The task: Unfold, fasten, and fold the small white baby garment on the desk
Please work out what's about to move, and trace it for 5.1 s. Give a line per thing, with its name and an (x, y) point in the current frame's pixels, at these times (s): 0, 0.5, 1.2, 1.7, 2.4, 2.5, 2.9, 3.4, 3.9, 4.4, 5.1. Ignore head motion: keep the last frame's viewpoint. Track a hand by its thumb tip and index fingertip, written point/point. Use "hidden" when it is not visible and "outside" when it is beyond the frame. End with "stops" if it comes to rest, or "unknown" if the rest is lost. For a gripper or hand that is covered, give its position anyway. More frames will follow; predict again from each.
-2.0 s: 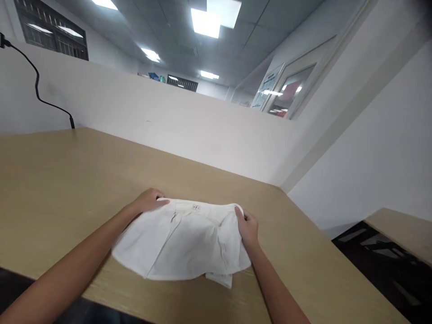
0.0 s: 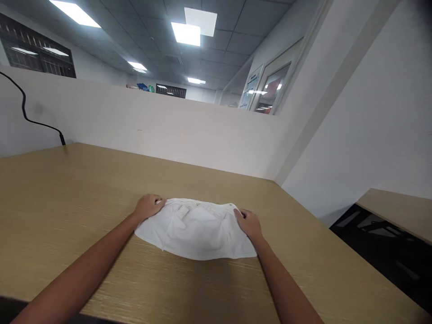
small white printed baby shirt: (198, 229) (200, 229) (203, 228) (201, 227) (200, 228) (200, 227) (200, 231) (192, 237) (193, 240) (192, 241) (182, 240)
left hand: (165, 199)/(159, 207) (165, 188)/(172, 186) (167, 236)/(158, 232) (152, 211)/(146, 207) (153, 191)/(146, 197) (162, 196)/(154, 202) (190, 251)/(195, 235) (170, 235)/(162, 230) (178, 256)/(168, 240) (165, 234)/(157, 233) (168, 209)/(155, 216)
right hand: (236, 209)/(236, 218) (234, 206)/(232, 208) (194, 235)/(204, 245) (195, 235)/(203, 246) (196, 238)/(203, 249) (196, 237)/(203, 247) (212, 222)/(209, 224) (221, 223)/(224, 221) (230, 223)/(235, 225) (228, 224)/(231, 226) (207, 214)/(203, 198)

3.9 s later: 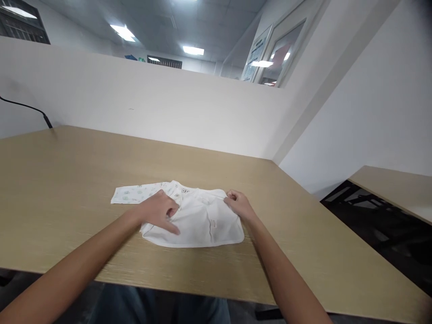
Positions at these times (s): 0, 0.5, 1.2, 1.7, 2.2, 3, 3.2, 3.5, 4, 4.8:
small white printed baby shirt: (191, 216) (190, 216) (180, 216) (180, 218) (195, 206) (191, 206) stops
left hand: (177, 230)/(167, 216) (164, 212)/(156, 211) (165, 189)/(153, 195) (157, 185)/(156, 186) (164, 188)/(166, 187) (170, 222)/(157, 216) (167, 221)/(152, 211) (165, 190)/(159, 200) (159, 189)/(163, 186) (159, 189)/(161, 185)
right hand: (227, 200)/(231, 201) (225, 201)/(228, 202) (204, 191)/(200, 177) (207, 209)/(209, 212) (225, 190)/(227, 195) (220, 200)/(225, 212) (220, 200)/(226, 211) (221, 201)/(227, 212) (234, 196)/(234, 200) (242, 193)/(242, 191)

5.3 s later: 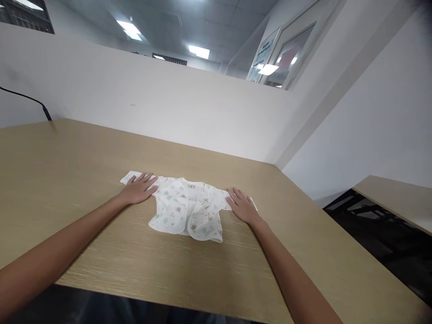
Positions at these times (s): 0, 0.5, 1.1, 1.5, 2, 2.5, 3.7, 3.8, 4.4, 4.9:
left hand: (157, 186)/(157, 177) (161, 190)/(160, 181) (155, 186)/(150, 177) (155, 188)/(151, 178) (156, 189)/(155, 182) (156, 187)/(155, 180) (179, 221)/(175, 222) (177, 206)/(172, 211) (160, 186)/(158, 178) (160, 182)/(162, 176)
right hand: (227, 198)/(228, 190) (225, 203)/(220, 191) (227, 200)/(228, 190) (188, 238)/(188, 242) (190, 231)/(188, 235) (187, 244)/(189, 247) (188, 242)/(177, 231) (187, 241)/(176, 231) (181, 270)/(166, 259) (190, 239)/(186, 228)

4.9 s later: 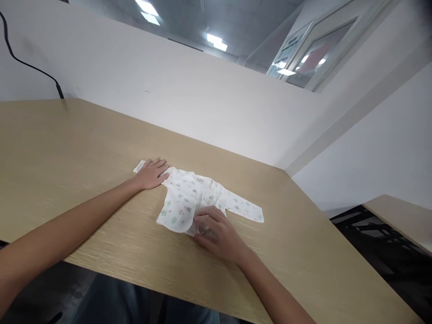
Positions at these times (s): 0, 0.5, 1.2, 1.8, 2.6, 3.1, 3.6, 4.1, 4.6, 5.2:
left hand: (169, 173)/(171, 168) (189, 216)/(199, 206) (193, 201)/(196, 199) (196, 199)/(204, 189) unknown
right hand: (198, 235)/(194, 223) (213, 229)/(195, 224) (217, 238)/(204, 239) (212, 240)/(202, 236) (217, 236)/(218, 237) (214, 210)/(211, 213) (210, 193)/(207, 193) (208, 186)/(206, 179) (203, 233)/(208, 237) (203, 199)/(201, 188)

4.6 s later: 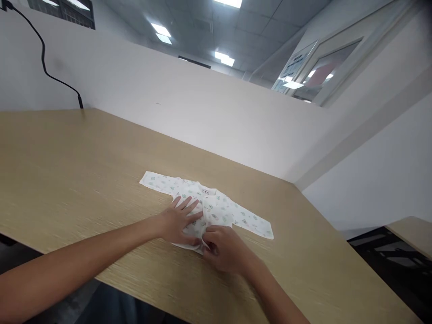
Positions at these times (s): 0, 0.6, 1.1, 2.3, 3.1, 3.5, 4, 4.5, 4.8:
left hand: (199, 245)/(204, 213) (203, 216)/(204, 200) (202, 217)/(201, 199) (183, 193)/(183, 182) (181, 194)/(184, 185) (167, 181)/(166, 174) (173, 179)/(172, 170) (181, 186)/(184, 181) (183, 187)/(180, 193)
right hand: (208, 248)/(213, 253) (208, 211)/(206, 199) (211, 211)/(214, 196) (239, 209)/(240, 198) (231, 212)/(235, 203) (244, 212)/(249, 206) (242, 209)/(244, 199) (235, 209)/(234, 207) (236, 207)/(236, 218)

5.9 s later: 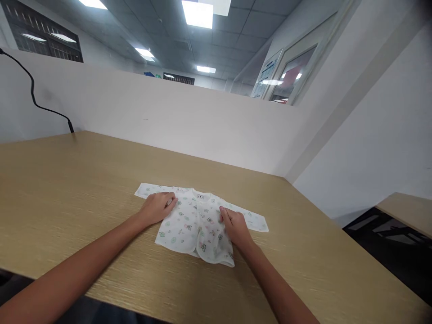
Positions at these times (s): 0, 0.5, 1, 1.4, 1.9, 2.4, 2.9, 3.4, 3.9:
right hand: (221, 207)/(222, 223) (226, 207)/(224, 201) (225, 208)/(223, 203) (223, 211)/(219, 210) (218, 219)/(214, 219) (225, 210)/(222, 203) (231, 206)/(228, 200) (225, 209)/(227, 214) (226, 209)/(227, 200)

